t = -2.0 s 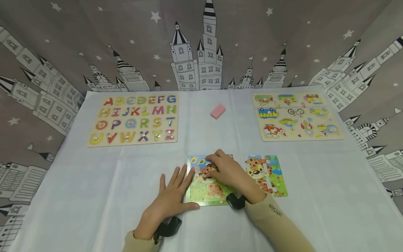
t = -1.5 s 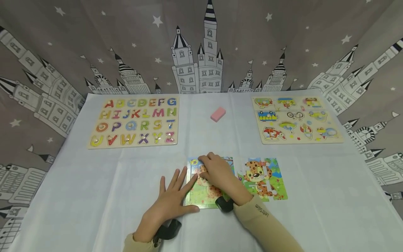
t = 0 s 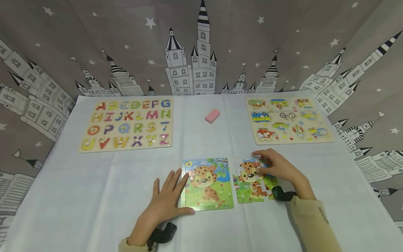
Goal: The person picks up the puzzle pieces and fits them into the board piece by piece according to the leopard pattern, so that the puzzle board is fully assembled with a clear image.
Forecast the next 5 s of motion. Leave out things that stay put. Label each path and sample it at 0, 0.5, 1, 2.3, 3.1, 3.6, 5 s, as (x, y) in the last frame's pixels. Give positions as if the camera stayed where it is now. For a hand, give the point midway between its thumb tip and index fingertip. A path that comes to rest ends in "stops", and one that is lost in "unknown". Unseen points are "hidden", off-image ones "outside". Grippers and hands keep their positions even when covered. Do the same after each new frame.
puzzle piece with leopard forehead: (251, 166) (251, 166) (250, 167) (209, 169) stops
right hand: (246, 163) (248, 166) (248, 164) (205, 165) (204, 164) (203, 168) (266, 165)

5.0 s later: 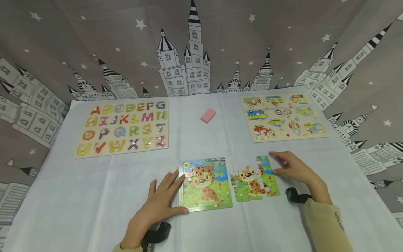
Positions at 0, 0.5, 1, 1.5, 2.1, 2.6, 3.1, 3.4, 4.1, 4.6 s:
puzzle piece with blue sky and leaves: (263, 162) (263, 162) (265, 162) (257, 158) (218, 168) stops
right hand: (262, 162) (258, 164) (259, 163) (249, 157) (211, 167) (211, 167) (209, 170) (209, 169) (207, 169) (224, 164)

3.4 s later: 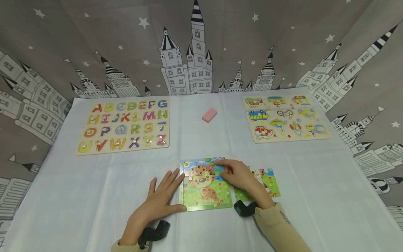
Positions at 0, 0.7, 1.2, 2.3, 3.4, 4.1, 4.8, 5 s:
puzzle piece with grass and leopard cheek: (237, 178) (237, 178) (237, 178) (237, 178) (242, 176) (196, 183) (193, 182) (192, 181)
right hand: (210, 168) (207, 168) (225, 164) (233, 178) (238, 170) (193, 181) (187, 179) (188, 179)

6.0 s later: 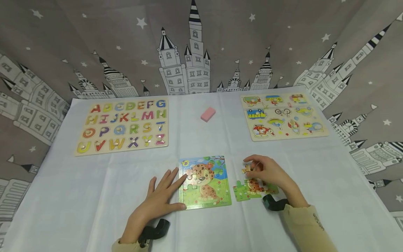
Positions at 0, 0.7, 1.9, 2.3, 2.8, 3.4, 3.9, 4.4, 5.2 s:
puzzle piece with leopard nose and mouth: (249, 173) (250, 174) (215, 177) (205, 178) stops
right hand: (237, 170) (247, 176) (212, 176) (202, 178) (201, 179) (197, 181) (240, 173) (262, 174) (263, 174)

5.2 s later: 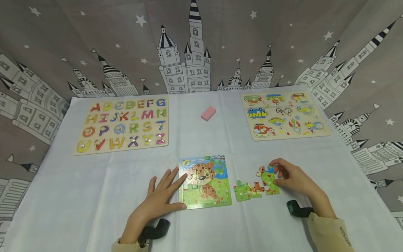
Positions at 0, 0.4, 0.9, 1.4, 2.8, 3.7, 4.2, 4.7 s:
puzzle piece with blue pond and grass: (267, 174) (266, 173) (265, 173) (223, 175) (219, 177) stops
right hand: (263, 174) (262, 174) (259, 173) (221, 175) (213, 179) (234, 189) (238, 193) (233, 188)

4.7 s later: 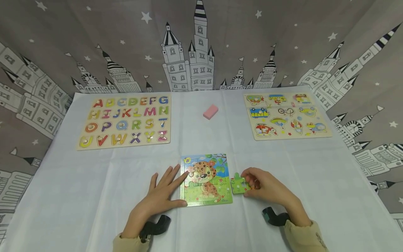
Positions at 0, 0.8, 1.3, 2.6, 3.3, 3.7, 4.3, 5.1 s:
green grass corner puzzle piece: (239, 185) (191, 192) stops
puzzle piece with leopard body and paws: (255, 189) (255, 189) (255, 189) (255, 189) (255, 189) (256, 190) (255, 190) (233, 181)
right hand: (235, 187) (188, 193) (187, 194) (185, 192) (242, 188) (250, 190) (251, 190) (228, 182)

